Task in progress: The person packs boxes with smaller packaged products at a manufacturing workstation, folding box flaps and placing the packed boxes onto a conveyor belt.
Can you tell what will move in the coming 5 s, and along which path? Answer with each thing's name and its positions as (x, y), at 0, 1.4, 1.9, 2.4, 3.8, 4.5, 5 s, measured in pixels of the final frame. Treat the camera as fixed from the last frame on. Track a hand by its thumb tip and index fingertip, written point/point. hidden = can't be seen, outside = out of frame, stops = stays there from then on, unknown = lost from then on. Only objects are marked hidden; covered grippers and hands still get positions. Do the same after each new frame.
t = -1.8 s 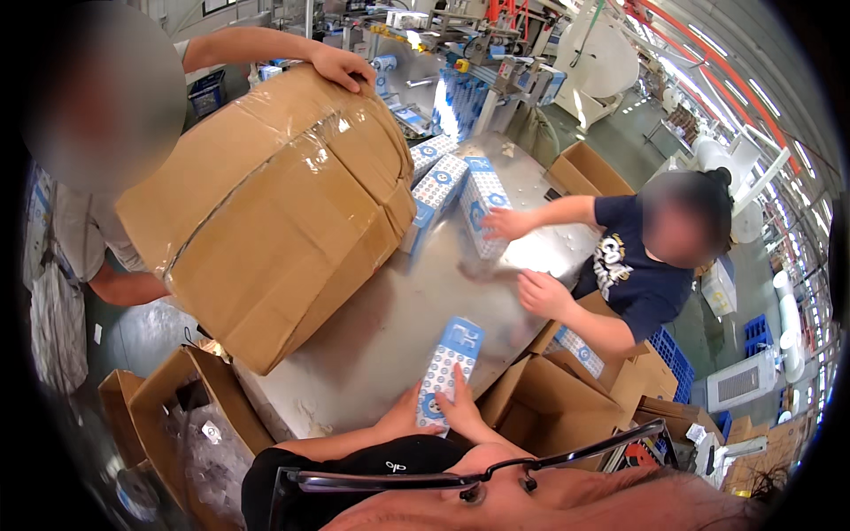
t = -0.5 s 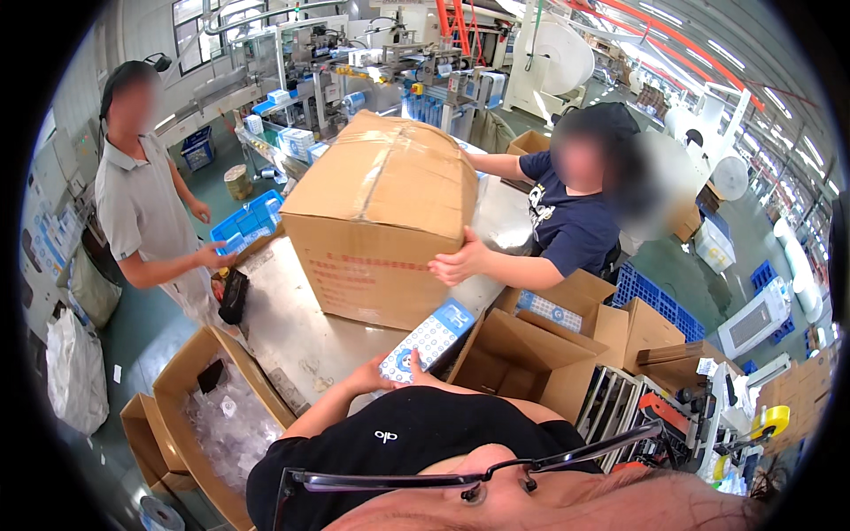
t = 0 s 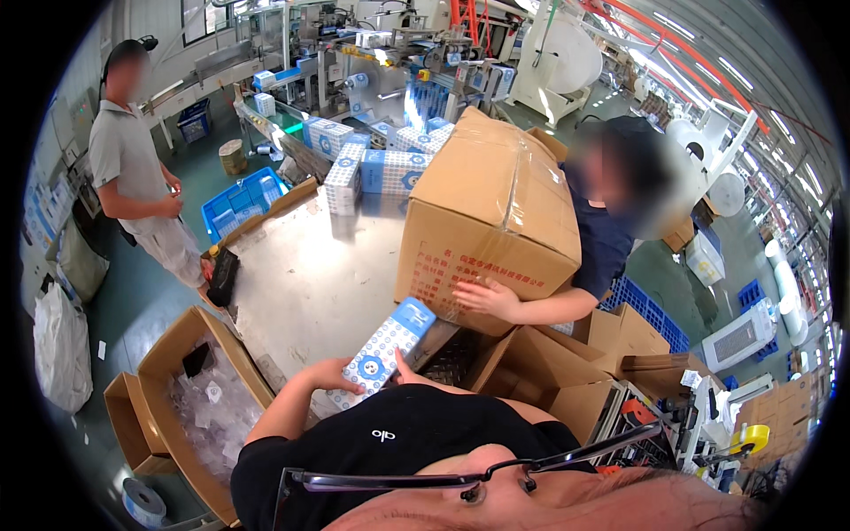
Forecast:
blue and white tissue pack: (388, 352) (405, 240) (409, 234) (402, 293) (563, 381) (503, 370) (483, 373)
blue and white tissue pack: (345, 177) (345, 177) (376, 219) (366, 287) (536, 396) (478, 390) (473, 392)
blue and white tissue pack: (396, 177) (344, 184) (361, 260) (329, 338) (480, 426) (480, 426) hidden
brown cardboard carton: (534, 378) (534, 378) (534, 378) (534, 378) (559, 385) (500, 376) (500, 376)
left hand: (364, 390)/(363, 362) (335, 197)/(337, 166) (364, 264)/(354, 243) (327, 317)/(332, 314) (488, 402)/(488, 401) (234, 423)/(220, 418) (266, 427)/(267, 426)
right hand: (381, 384)/(389, 352) (406, 298)/(431, 274) (405, 297)/(433, 275) (403, 340)/(405, 329) (543, 376)/(550, 371) (459, 402)/(477, 376) (424, 379)/(422, 380)

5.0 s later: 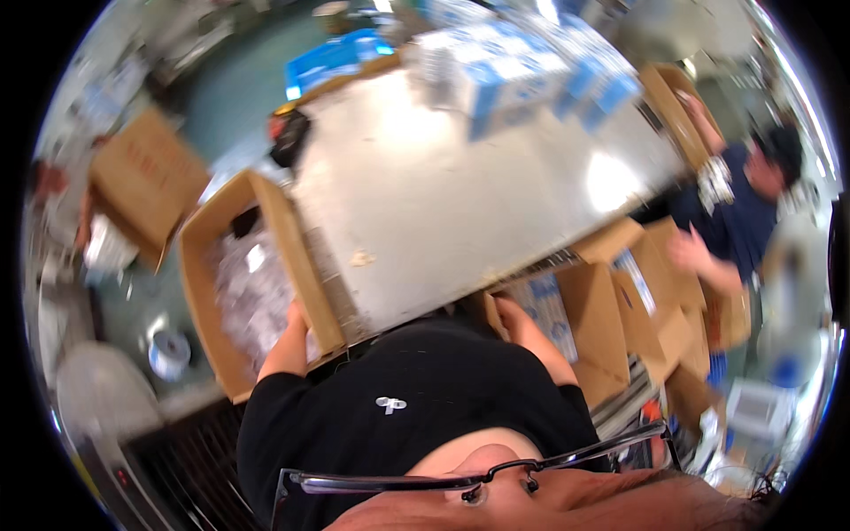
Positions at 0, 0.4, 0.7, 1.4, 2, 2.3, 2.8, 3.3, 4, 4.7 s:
small clear plastic hook: hidden hidden hidden hidden (268, 321) (351, 279) (539, 313) (542, 328) hidden hidden
left hand: (311, 295)/(314, 294) (332, 292)/(328, 292) (337, 285)/(341, 284) (263, 315)/(258, 309) (258, 317)/(256, 311) (345, 278)/(347, 264) (524, 274)/(544, 291) (547, 326)/(550, 304) (353, 300)/(317, 281) (445, 223)/(443, 203)
right hand: (486, 290)/(483, 288) (493, 288)/(490, 282) (495, 286)/(491, 282) (545, 363)/(549, 352) (550, 385)/(552, 373) (485, 350)/(487, 319) (557, 313)/(548, 305) (541, 346)/(552, 331) (503, 342)/(520, 308) (508, 328)/(512, 314)

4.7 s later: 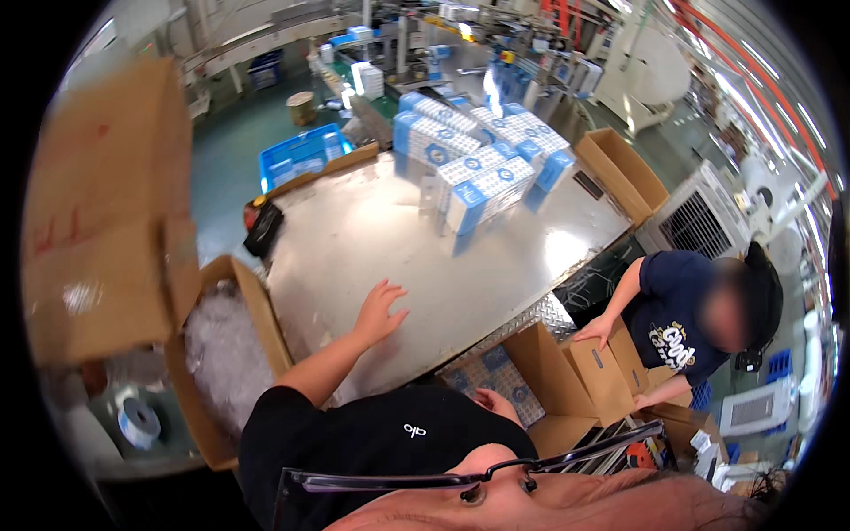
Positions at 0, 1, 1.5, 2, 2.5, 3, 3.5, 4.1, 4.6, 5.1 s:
brown cardboard carton: (518, 385) (518, 385) (518, 385) (518, 385) (518, 385) (525, 403) (524, 408) (534, 412) (640, 473) (661, 495)
blue and white tissue pack: (491, 194) (489, 234) (487, 242) (440, 309) (598, 328) (542, 382) (537, 392) hidden hidden hidden
blue and white tissue pack: (470, 169) (471, 205) (466, 216) (402, 296) (506, 309) (507, 397) (512, 408) hidden hidden hidden
blue and white tissue pack: (433, 142) (428, 147) (452, 195) (365, 285) (424, 303) (491, 424) (491, 424) hidden hidden hidden
left hand: (405, 311)/(402, 293) (421, 164)/(426, 130) (449, 225)/(439, 199) (364, 278)/(367, 285) (437, 381)/(456, 346) (463, 370)/(467, 340) (446, 406)/(492, 391) (470, 392)/(486, 362) (574, 468)/(593, 440) (615, 480)/(631, 457)
right hand: (471, 401)/(474, 389) (463, 250)/(485, 236) (456, 260)/(474, 244) (435, 317)/(444, 310) (566, 417)/(608, 337) (503, 438)/(517, 390) (519, 438)/(545, 423) (502, 435)/(528, 418) (605, 462)/(623, 457) (636, 479)/(646, 481)

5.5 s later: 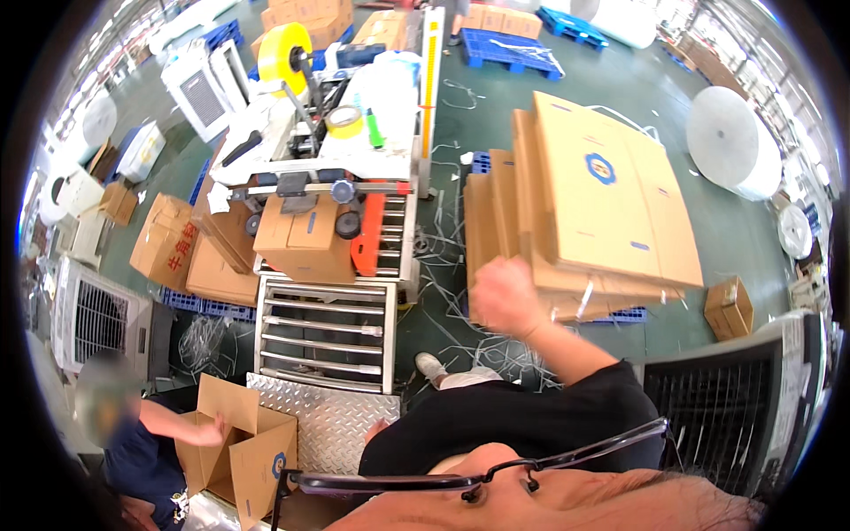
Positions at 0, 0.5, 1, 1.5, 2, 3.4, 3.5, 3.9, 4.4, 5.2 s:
brown cardboard carton: (614, 192) (600, 262) (395, 478) (378, 501) (348, 451) (319, 467) (319, 470) (316, 464) stops
left hand: (383, 417)/(373, 412) (389, 446)/(357, 423) outside/(326, 530) outside (410, 488)/(356, 465) (324, 517)/(315, 520) (321, 523)/(315, 524) outside outside outside
right hand: (484, 300)/(488, 279) (568, 358)/(565, 349) (450, 397)/(443, 384) (380, 471)/(354, 469) (375, 423)/(342, 436) (404, 466)/(391, 471) (408, 469)/(394, 475) (364, 503)/(344, 499) (367, 513)/(354, 506) outside

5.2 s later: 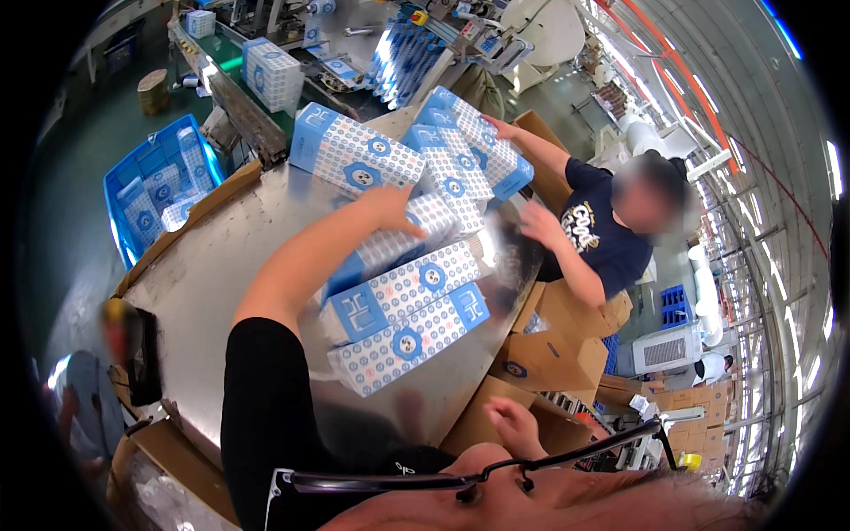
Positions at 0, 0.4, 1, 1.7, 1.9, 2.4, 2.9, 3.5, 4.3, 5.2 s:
blue and white tissue pack: (412, 340) (434, 417) (606, 430) (558, 433) (577, 402) (551, 471) (551, 471) (551, 471) hidden hidden
blue and white tissue pack: (402, 292) (383, 367) (441, 369) (497, 436) (509, 406) (505, 419) (505, 419) (505, 419) hidden hidden
blue and white tissue pack: (392, 243) (337, 359) (351, 386) (479, 450) (479, 450) hidden hidden hidden hidden hidden
small clear plastic hook: hidden hidden hidden hidden hidden hidden outside (439, 453) hidden hidden
blue and white tissue pack: hidden hidden hidden (358, 227) (358, 227) (358, 227) (358, 227) (358, 227) (354, 241) (368, 325)
blue and white tissue pack: hidden hidden hidden (381, 169) (381, 169) (381, 169) (381, 169) (381, 169) (381, 169) (411, 312)
blue and white tissue pack: hidden hidden hidden (414, 170) (414, 170) (414, 170) (414, 170) (414, 170) (414, 170) (450, 292)
left hand: (417, 239)/(404, 194) (359, 376)/(335, 311) (381, 459)/(367, 423) (465, 468)/(460, 451) (373, 474)/(361, 460) (241, 518)/(209, 520) outside/(198, 530) (439, 451)/(437, 447) (396, 226)/(364, 215) (401, 339)/(391, 318)
right hand: (493, 414)/(492, 399) (421, 417)/(428, 389) (496, 442)/(494, 401) (508, 423)/(510, 405) (495, 417)/(510, 391) (480, 405)/(452, 408) (467, 437)/(451, 427) (458, 468)/(453, 448) (494, 406)/(493, 396) (452, 343)/(466, 318)

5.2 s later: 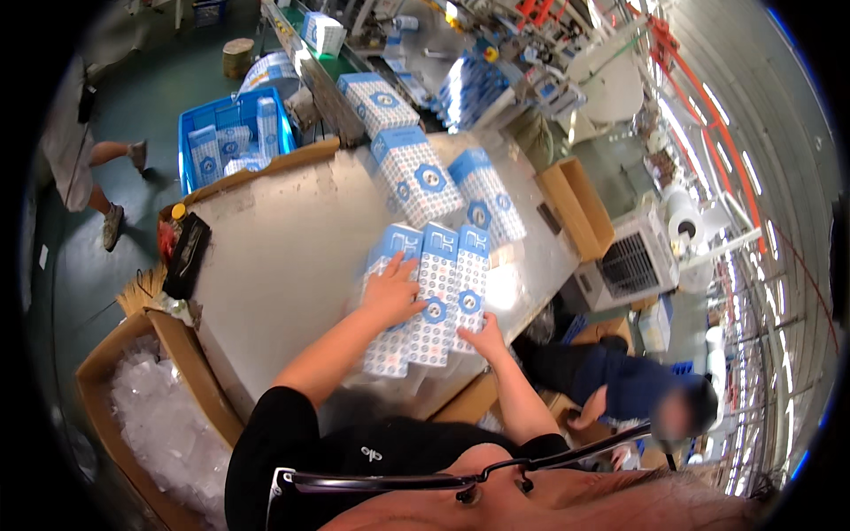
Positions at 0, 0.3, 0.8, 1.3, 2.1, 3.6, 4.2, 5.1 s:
brown cardboard carton: (478, 402) (478, 402) (478, 402) (478, 402) (476, 433) (480, 429) (481, 429) (520, 457)
blue and white tissue pack: (392, 299) (332, 383) (426, 341) (458, 453) (458, 453) (458, 453) (458, 453) hidden
blue and white tissue pack: (433, 295) (386, 366) (514, 346) (485, 437) (485, 437) (485, 437) (485, 437) hidden
blue and white tissue pack: (469, 288) (429, 368) (572, 371) (508, 410) (496, 414) (496, 414) (496, 414) hidden
blue and white tissue pack: (416, 175) (416, 175) (416, 175) (416, 175) (483, 295) (402, 299) (402, 299) hidden
blue and white tissue pack: (379, 104) (379, 104) (379, 104) (379, 104) (379, 104) (434, 281) (417, 284) hidden
left hand: (421, 307)/(417, 289) (348, 362)/(347, 352) (444, 451)/(458, 392) (446, 460)/(437, 454) (496, 302)/(501, 285) (439, 262)/(433, 262) (444, 448)/(469, 429) (499, 478)/(514, 448)
right hand: (460, 331)/(477, 316) (427, 382)/(415, 380) (521, 447)/(530, 416) (522, 447)/(537, 421) (501, 461)/(525, 450) (505, 463)/(521, 453) (492, 463)/(499, 436) (532, 471)/(549, 463)

